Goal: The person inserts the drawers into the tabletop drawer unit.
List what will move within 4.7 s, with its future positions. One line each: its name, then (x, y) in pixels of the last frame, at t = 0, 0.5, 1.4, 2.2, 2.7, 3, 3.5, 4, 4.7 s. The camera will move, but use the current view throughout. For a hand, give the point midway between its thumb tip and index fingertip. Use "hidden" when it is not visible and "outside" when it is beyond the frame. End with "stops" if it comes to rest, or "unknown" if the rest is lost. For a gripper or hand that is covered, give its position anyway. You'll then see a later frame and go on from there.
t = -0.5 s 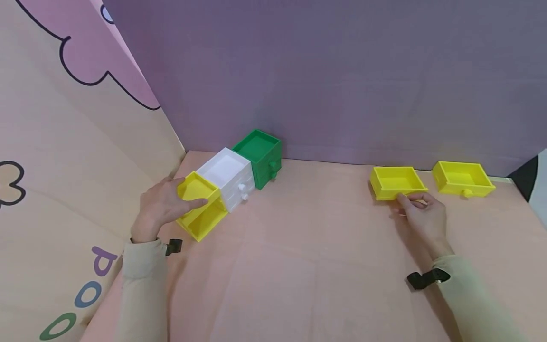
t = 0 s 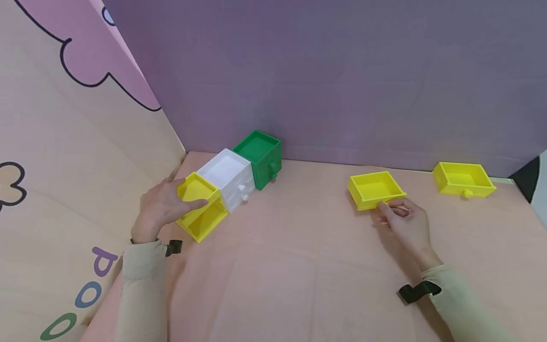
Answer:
yellow plastic drawer with knob: (376, 190) (362, 197) (323, 211) (287, 221) (269, 229) (264, 234) (249, 238) (238, 237) (224, 231)
right hand: (389, 204) (377, 210) (342, 223) (310, 231) (293, 239) (288, 243) (275, 246) (264, 245) (248, 240)

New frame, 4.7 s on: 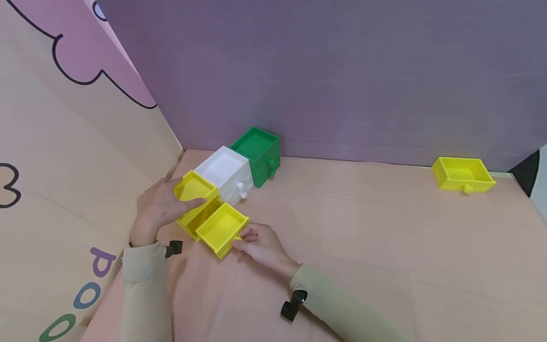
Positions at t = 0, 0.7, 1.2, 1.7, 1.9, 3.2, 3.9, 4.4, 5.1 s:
yellow plastic drawer with knob: (222, 230) (216, 228) (215, 227) (213, 225) (212, 225) (206, 219) stops
right hand: (247, 239) (240, 239) (237, 238) (237, 234) (239, 234) (229, 225) (238, 228) (306, 198) (389, 182)

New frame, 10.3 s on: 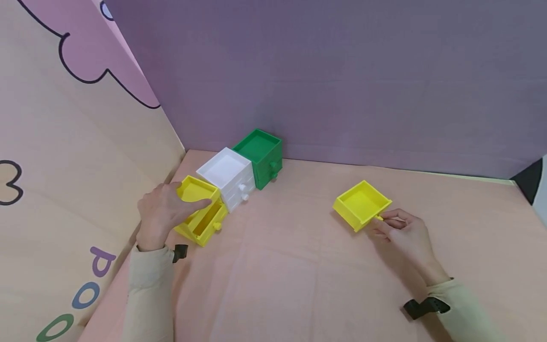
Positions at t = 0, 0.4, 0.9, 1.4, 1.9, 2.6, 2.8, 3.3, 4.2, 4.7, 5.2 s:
yellow plastic drawer with knob: (362, 205) (345, 213) (323, 222) (307, 222) (283, 226) (256, 229) (249, 229) (231, 227) (217, 223) stops
right hand: (382, 217) (365, 225) (344, 233) (330, 233) (309, 235) (284, 238) (277, 237) (260, 235) (247, 228) (241, 226) (244, 224)

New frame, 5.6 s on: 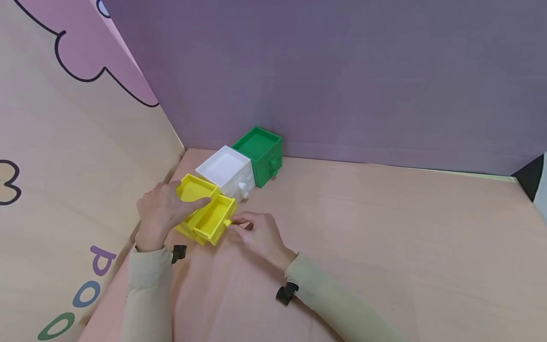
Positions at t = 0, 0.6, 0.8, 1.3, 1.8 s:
right hand: (241, 222) (234, 219) (232, 218) (227, 216) (226, 215)

